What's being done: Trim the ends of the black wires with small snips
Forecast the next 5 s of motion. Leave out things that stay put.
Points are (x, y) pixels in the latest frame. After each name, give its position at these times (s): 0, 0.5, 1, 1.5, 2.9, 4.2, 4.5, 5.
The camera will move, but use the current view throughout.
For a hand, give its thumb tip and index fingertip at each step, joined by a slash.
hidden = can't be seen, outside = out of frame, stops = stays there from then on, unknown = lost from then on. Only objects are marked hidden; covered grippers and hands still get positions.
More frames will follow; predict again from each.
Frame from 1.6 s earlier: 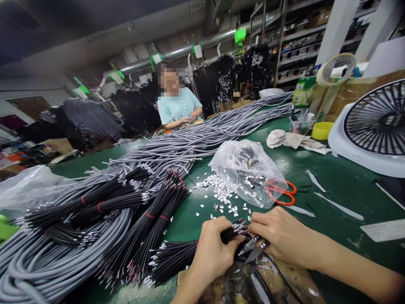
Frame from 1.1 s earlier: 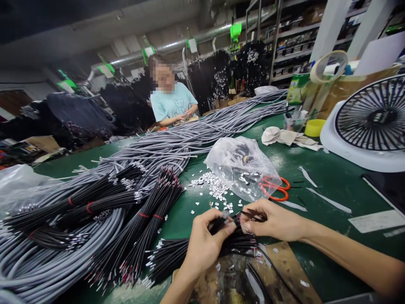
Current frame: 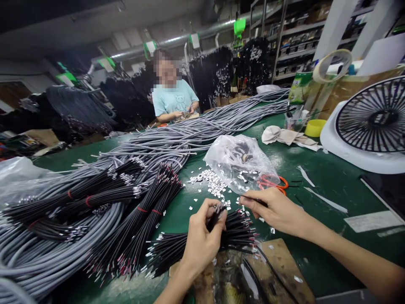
small black snips: (254, 200) (252, 207) (254, 221) (248, 213) (251, 225) (250, 231) (249, 236) (249, 218)
handful of black wires: (213, 218) (215, 222) (214, 221) (213, 222) (216, 222) (216, 224) (215, 223) (218, 224)
left hand: (225, 211)/(224, 213) (228, 217)/(229, 221) (219, 217)/(224, 222) (221, 216)/(224, 221) (227, 217)/(226, 236) (226, 220)/(232, 236) (227, 216)/(230, 231) (230, 223)/(232, 229)
right hand: (242, 205)/(247, 216) (241, 210)/(238, 209) (241, 216)/(231, 214) (237, 217)/(230, 199) (243, 214)/(233, 214) (239, 225)/(226, 217) (244, 222)/(227, 215) (241, 221)/(225, 214)

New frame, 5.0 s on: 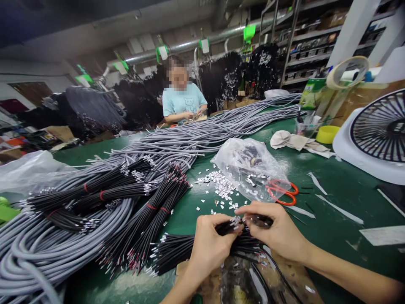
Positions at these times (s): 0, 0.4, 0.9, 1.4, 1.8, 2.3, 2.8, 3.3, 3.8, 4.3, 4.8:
small black snips: (259, 221) (257, 213) (258, 217) (258, 214) (253, 221) (260, 218) (266, 194) (261, 215) (253, 221) (255, 217) (256, 217)
handful of black wires: (227, 226) (220, 220) (224, 225) (225, 222) (227, 225) (223, 219) (227, 223) (226, 221) (224, 221) (216, 214) (219, 216)
left hand: (239, 226)/(242, 232) (236, 216)/(236, 222) (239, 224)/(235, 231) (241, 220)/(238, 228) (245, 226)/(240, 237) (241, 216)/(237, 231) (242, 221)/(239, 230) (242, 217)/(238, 228) (242, 220)/(238, 231) (231, 209)/(232, 219) (235, 210)/(234, 220)
right hand: (251, 225)/(235, 216) (247, 216)/(238, 205) (248, 220)/(247, 227) (247, 222)/(246, 227) (248, 218)/(250, 227) (247, 220)/(242, 221) (253, 196)/(253, 204) (246, 219)/(237, 216) (252, 221)/(240, 218) (245, 214)/(237, 215) (246, 212)/(238, 216)

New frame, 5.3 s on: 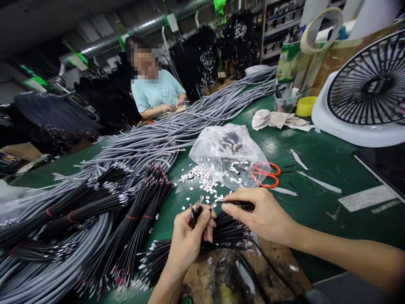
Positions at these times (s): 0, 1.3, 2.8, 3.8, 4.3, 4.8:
small black snips: (240, 204) (238, 213) (232, 204) (240, 200) (242, 212) (241, 208)
handful of black wires: (195, 215) (199, 210) (200, 222) stops
left hand: (211, 208)/(213, 218) (210, 205)/(211, 214) (214, 214)/(204, 231) (215, 214)/(215, 227) (221, 220)/(220, 223) (218, 215)/(217, 222)
right hand: (224, 209)/(220, 206) (237, 210)/(220, 201) (231, 207)/(225, 196) (229, 205)/(221, 194) (223, 212)/(226, 219) (224, 213)/(218, 207)

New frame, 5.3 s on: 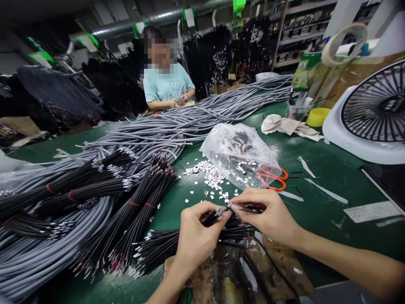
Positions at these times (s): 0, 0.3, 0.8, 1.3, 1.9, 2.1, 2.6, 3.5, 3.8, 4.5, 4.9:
small black snips: (252, 207) (249, 208) (250, 203) (249, 212) (244, 226) (243, 226) (239, 200) (239, 201) (239, 201) (247, 199) (246, 220)
handful of black wires: (211, 217) (211, 217) (206, 211) (208, 204) (203, 215) (203, 216) (206, 216) (206, 217) (206, 217) (208, 215) (213, 218)
left hand: (229, 213)/(227, 222) (229, 214)/(223, 223) (223, 208)/(220, 215) (221, 198)/(220, 208) (219, 207)/(213, 222) (220, 208)/(215, 219) (222, 209)/(219, 222) (220, 208)/(216, 227) (220, 208)/(215, 226) (222, 207)/(222, 225) (228, 211)/(225, 232)
right hand: (237, 211)/(228, 206) (236, 208)/(227, 206) (237, 205)/(236, 211) (246, 211)/(231, 208) (244, 217)/(226, 201) (240, 222)/(226, 198) (243, 206)/(235, 192) (245, 207)/(239, 192) (244, 207)/(238, 193) (242, 205)/(233, 192) (246, 212)/(234, 212)

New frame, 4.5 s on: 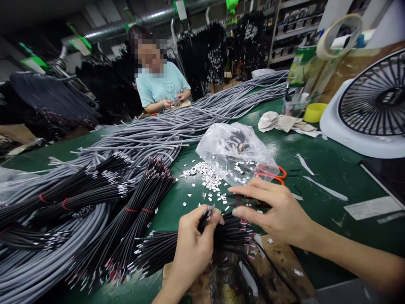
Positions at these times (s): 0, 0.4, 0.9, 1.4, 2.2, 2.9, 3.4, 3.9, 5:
small black snips: (244, 202) (244, 224) (253, 209) (255, 210) (241, 198) (248, 214) (246, 202) (245, 194) (241, 235)
handful of black wires: (204, 220) (210, 222) (210, 220) (208, 220) (217, 229) (211, 227) (205, 214) (209, 223) (203, 209)
left hand: (219, 211)/(219, 229) (225, 215)/(223, 236) (225, 214)/(227, 230) (225, 214)/(226, 231) (236, 229)/(235, 229) (235, 226)/(233, 230) (222, 205)/(220, 216) (226, 212)/(224, 229) (220, 201)/(220, 212)
right hand: (239, 209)/(230, 195) (244, 215)/(231, 216) (236, 210)/(224, 207) (237, 212)/(225, 209) (235, 211)/(246, 221) (242, 219)/(239, 221) (232, 207)/(227, 202) (235, 200)/(236, 207) (232, 234)/(230, 239)

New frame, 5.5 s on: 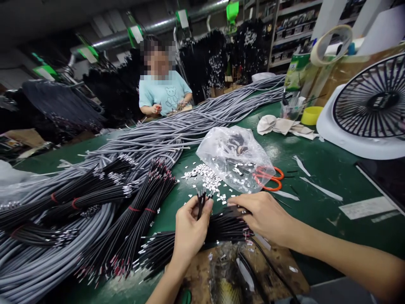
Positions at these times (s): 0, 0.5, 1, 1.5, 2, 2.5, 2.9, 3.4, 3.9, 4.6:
small black snips: (239, 211) (247, 214) (233, 204) (234, 205) (246, 213) (241, 209) (235, 216) (241, 214) (234, 199) (233, 201)
handful of black wires: (201, 205) (203, 213) (200, 217) (203, 217) (209, 218) (205, 217) (199, 203) (205, 209) (201, 212) (202, 213)
left hand: (214, 200)/(213, 205) (217, 208)/(214, 216) (217, 209)/(211, 220) (218, 212)/(211, 225) (222, 211)/(222, 226) (222, 212)/(219, 215) (214, 203)/(217, 203) (217, 206)/(218, 213) (214, 205)/(216, 217) (216, 206)/(217, 218)
right hand: (241, 210)/(228, 208) (235, 213)/(220, 201) (236, 206)/(227, 195) (238, 209)/(227, 199) (234, 209)/(227, 207) (234, 213)/(231, 216) (237, 211)/(226, 209) (233, 208)/(220, 195) (232, 204)/(227, 192) (234, 204)/(228, 193)

